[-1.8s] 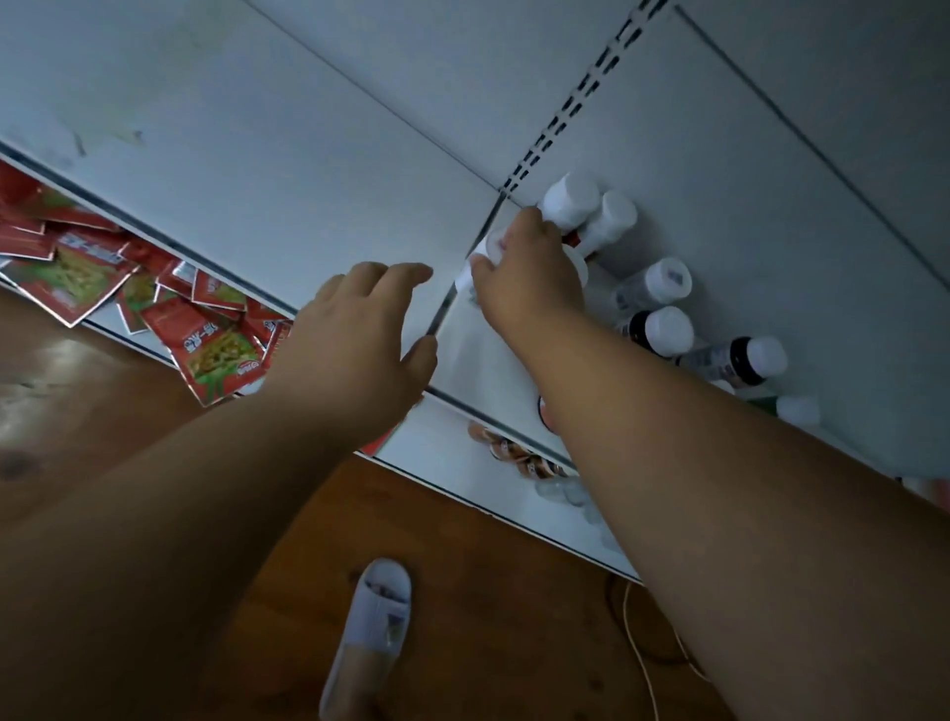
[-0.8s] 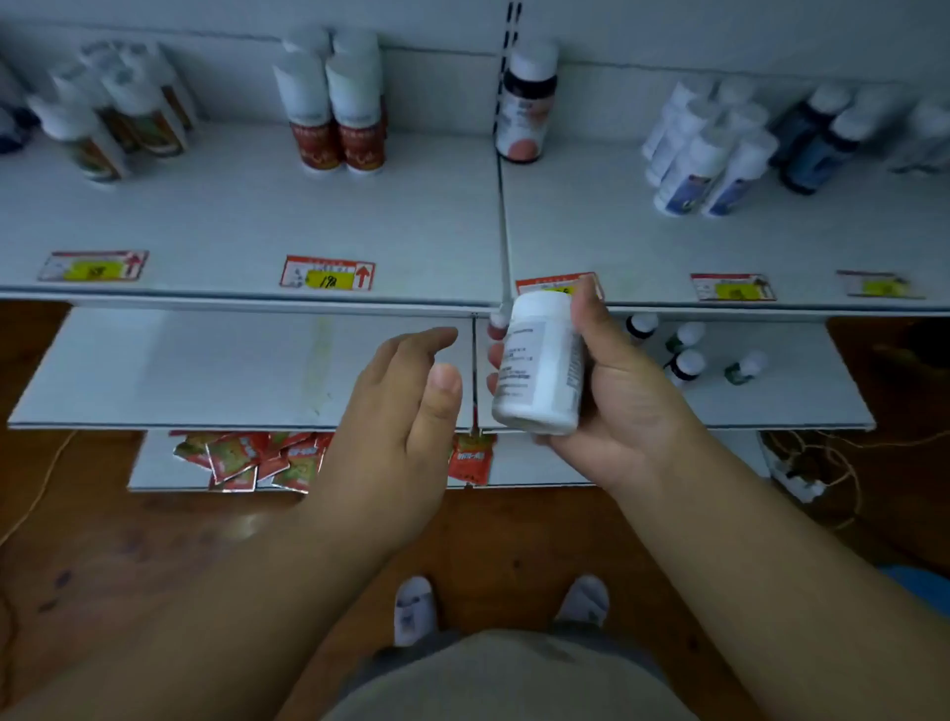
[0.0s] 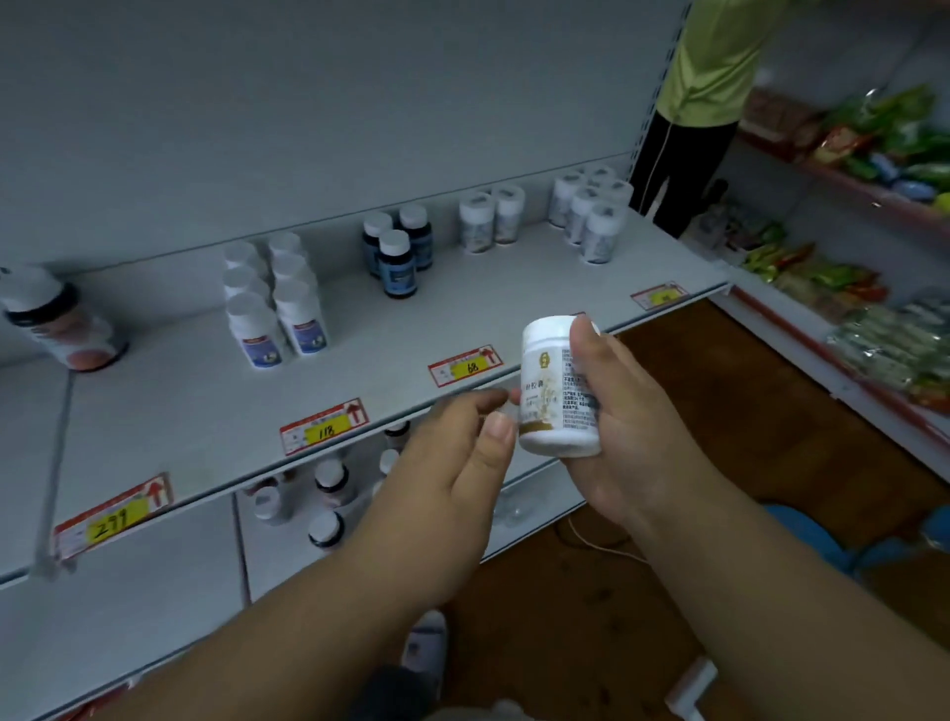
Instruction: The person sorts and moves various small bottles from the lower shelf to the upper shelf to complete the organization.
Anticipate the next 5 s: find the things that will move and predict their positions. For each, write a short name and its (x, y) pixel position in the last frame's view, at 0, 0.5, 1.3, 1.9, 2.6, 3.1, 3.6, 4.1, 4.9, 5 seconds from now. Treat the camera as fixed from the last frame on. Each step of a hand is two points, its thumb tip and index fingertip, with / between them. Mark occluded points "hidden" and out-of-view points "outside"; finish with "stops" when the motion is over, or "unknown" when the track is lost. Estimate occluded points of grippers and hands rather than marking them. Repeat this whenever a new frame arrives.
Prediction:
white bottle with gold-trimmed label: (560, 387) (653, 271) (566, 239) (493, 242) stops
white bottle with gold-trimmed label: (251, 516) (251, 516) (251, 516) (251, 516) (251, 516) (251, 516) (251, 516) (263, 518) (149, 653) (199, 581)
left hand: (507, 398)/(533, 388) (606, 251)/(613, 259) (582, 254)/(533, 258) (508, 278)/(469, 250) (523, 324)/(468, 301) (271, 555)/(229, 520) (233, 588)/(197, 574) (269, 570)/(238, 563) outside/(119, 642) (163, 635)/(185, 557)
right hand: (567, 318)/(537, 330) (682, 202)/(643, 227) (571, 218)/(567, 208) (509, 245)/(497, 222) (507, 283)/(492, 252) (244, 503)/(224, 470) (243, 557)/(235, 533) (264, 516)/(253, 499) (45, 645)/(141, 585) (178, 515)/(216, 496)

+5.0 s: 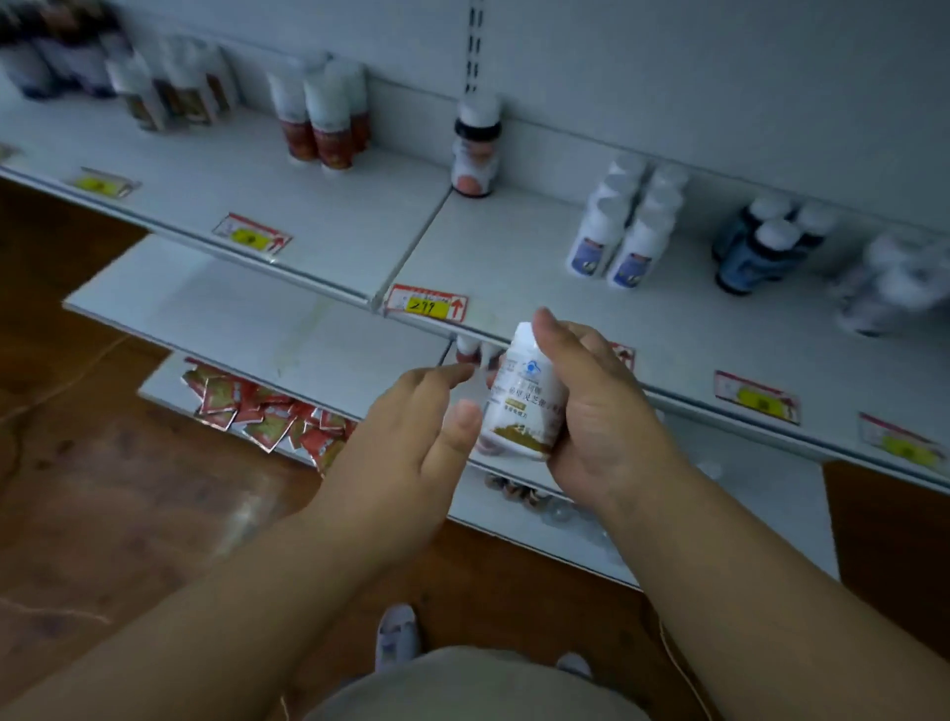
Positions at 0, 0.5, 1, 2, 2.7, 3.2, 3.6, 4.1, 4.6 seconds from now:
white bottle with gold-trimmed label: (527, 391) outside outside outside outside hidden hidden hidden hidden
dark bottle with pink and white label: (494, 430) (494, 430) (494, 430) (494, 430) (494, 430) (494, 430) (494, 430) (480, 440) (433, 423)
left hand: (485, 406)/(489, 364) outside outside (926, 346)/outside (727, 498)/(709, 426) (433, 469)/(435, 420) (456, 473)/(451, 437) (453, 451)/(439, 425) (354, 443)/(351, 394)
right hand: (545, 332)/(542, 339) outside outside outside (827, 439)/(826, 396) (466, 436)/(480, 410) (474, 441)/(505, 409) (471, 426)/(483, 420) (437, 371)/(406, 391)

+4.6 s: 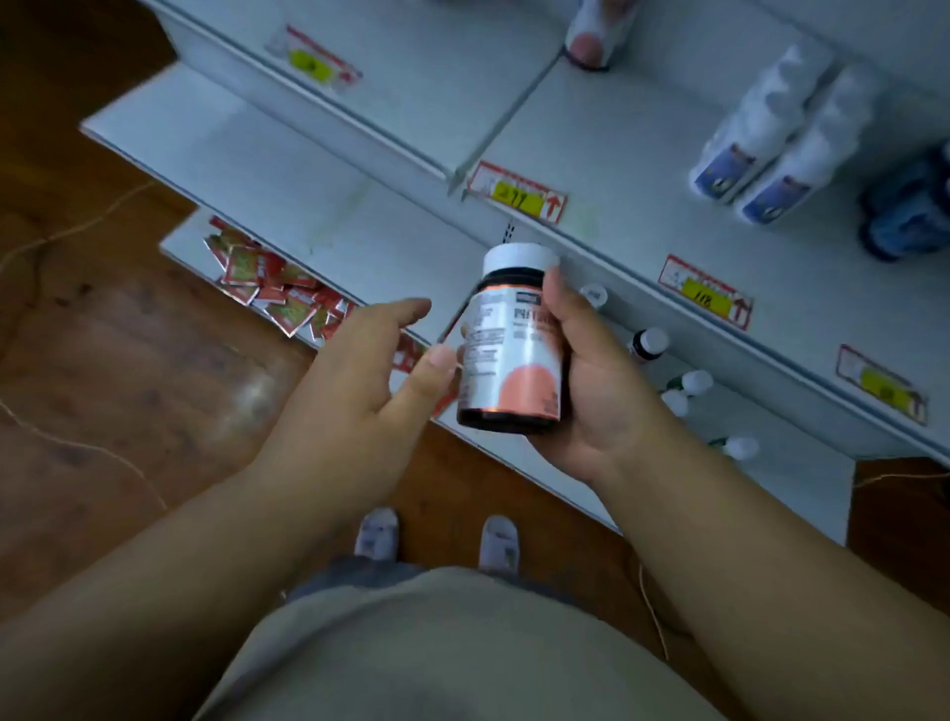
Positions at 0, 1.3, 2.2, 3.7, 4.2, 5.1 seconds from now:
dark bottle with pink and white label: (512, 339) (631, 76) (658, 54) stops
dark bottle with pink and white label: (567, 328) (567, 328) (567, 328) (567, 328) (535, 351) (691, 151)
left hand: (435, 344)/(424, 286) outside (594, 17)/outside (504, 372)/(510, 345) (498, 344)/(505, 343) (603, 172)/(607, 134)
right hand: (544, 275)/(487, 295) (623, 14)/(666, 27) (643, 25)/(698, 8) (534, 337)/(582, 343) (542, 340)/(541, 343) (712, 52)/(698, 108)

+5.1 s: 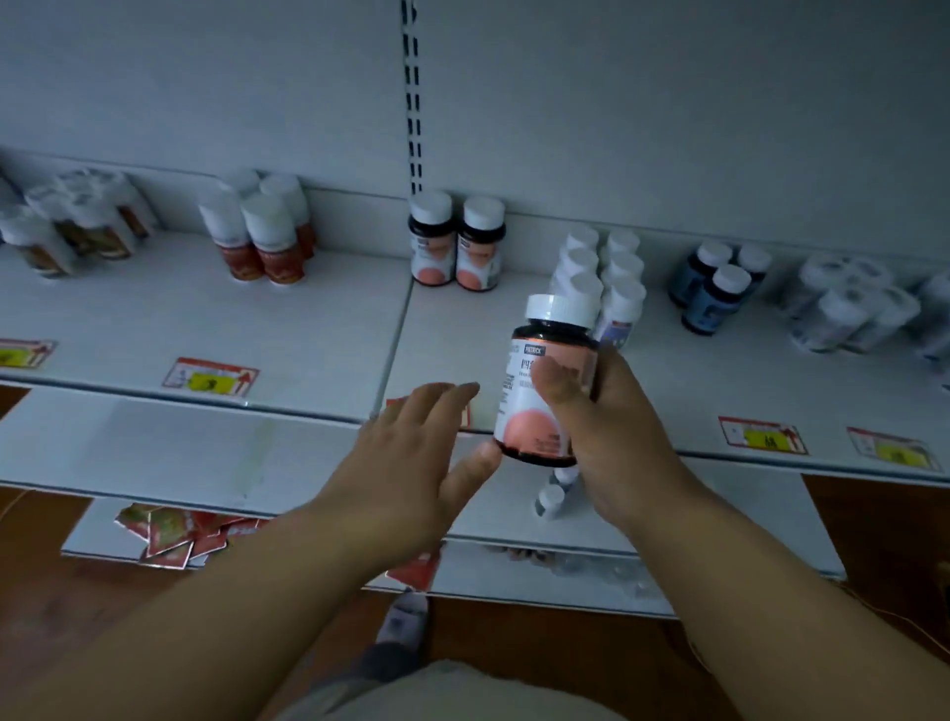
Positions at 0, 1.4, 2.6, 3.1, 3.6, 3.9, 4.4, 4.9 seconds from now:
dark bottle with pink and white label: (546, 379) (421, 272) stops
white bottle with red label: (444, 414) (444, 414) (444, 414) (431, 413) (430, 513) (419, 572) (42, 409) (104, 299)
left hand: (496, 449)/(482, 380) (402, 415)/(396, 361) (420, 464)/(421, 436) (402, 449)/(404, 424) (382, 499)/(395, 506) (330, 585)/(357, 541) outside (19, 342)/(80, 296)
right hand: (531, 363)/(536, 347) (433, 377)/(453, 327) (436, 433)/(453, 403) (424, 425)/(436, 409) (446, 476)/(432, 489) (423, 513)/(411, 512) outside/(8, 345) (8, 241)/(99, 236)

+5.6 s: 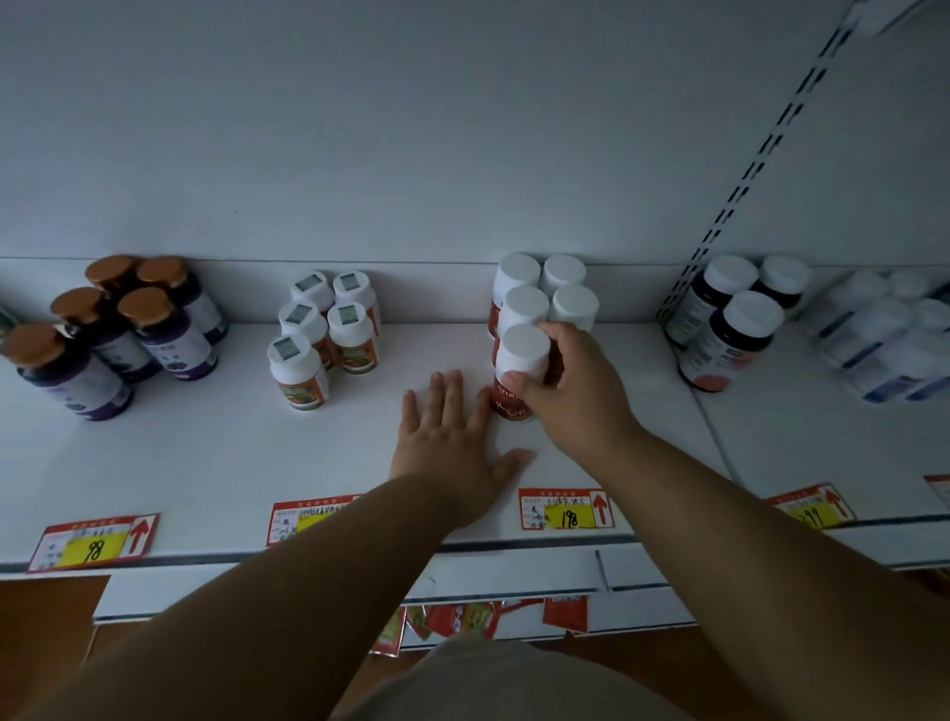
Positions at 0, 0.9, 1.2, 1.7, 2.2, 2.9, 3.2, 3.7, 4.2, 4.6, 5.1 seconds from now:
white bottle with red label: (639, 456) (639, 456) (639, 456) (639, 456) (639, 456) (808, 622) outside outside outside (682, 657) (755, 505)
left hand: (529, 445)/(489, 377) (521, 601)/(521, 506) (708, 713)/(711, 628) (688, 605)/(685, 556) (621, 508)/(618, 476) (792, 622)/(754, 586) outside outside/(678, 619) outside/(498, 619) outside/(554, 541) (720, 534)/(629, 452)
right hand: (504, 375)/(528, 333) (561, 536)/(618, 469) (767, 625)/(785, 577) (723, 598)/(736, 587) (620, 474)/(645, 463) (809, 608)/(795, 584) outside outside/(771, 636) outside/(547, 617) (692, 571)/(608, 522) (724, 455)/(654, 440)

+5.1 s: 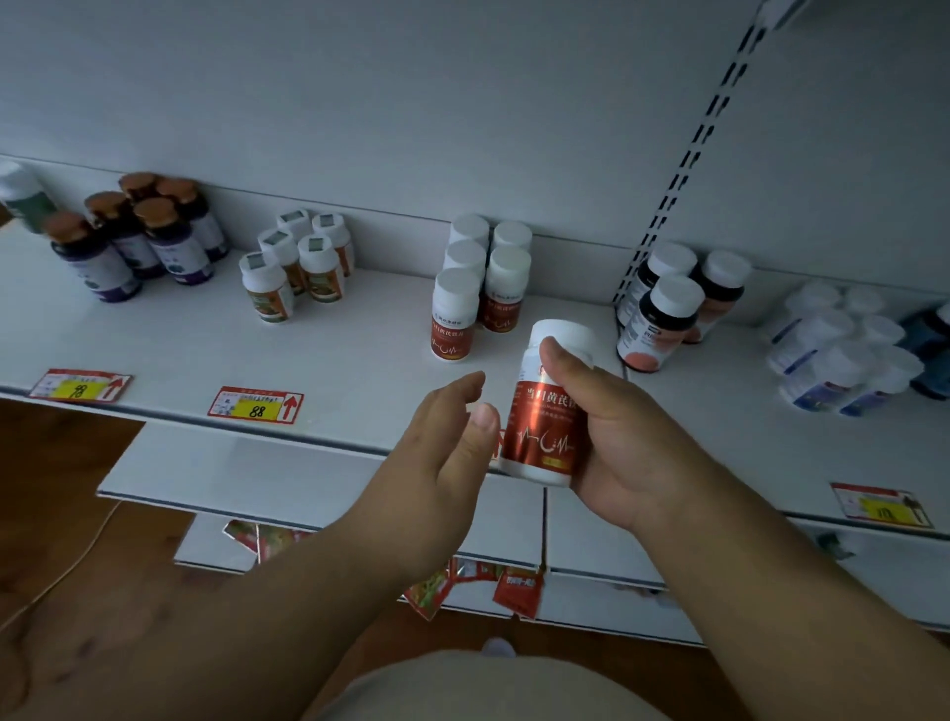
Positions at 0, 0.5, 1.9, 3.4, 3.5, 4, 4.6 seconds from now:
white bottle with red label: (548, 401) (508, 337) (508, 322) stops
white bottle with green label: hidden hidden hidden (701, 555) (724, 595) (933, 694) outside
left hand: (487, 400)/(484, 364) (474, 398)/(450, 333) (715, 625)/(725, 533) (717, 585)/(690, 545) (758, 611)/(718, 558) outside/(920, 699) unknown
right hand: (534, 359)/(520, 366) (484, 339)/(513, 315) (812, 598)/(866, 534) (710, 558)/(728, 557) (745, 590)/(749, 582) outside outside

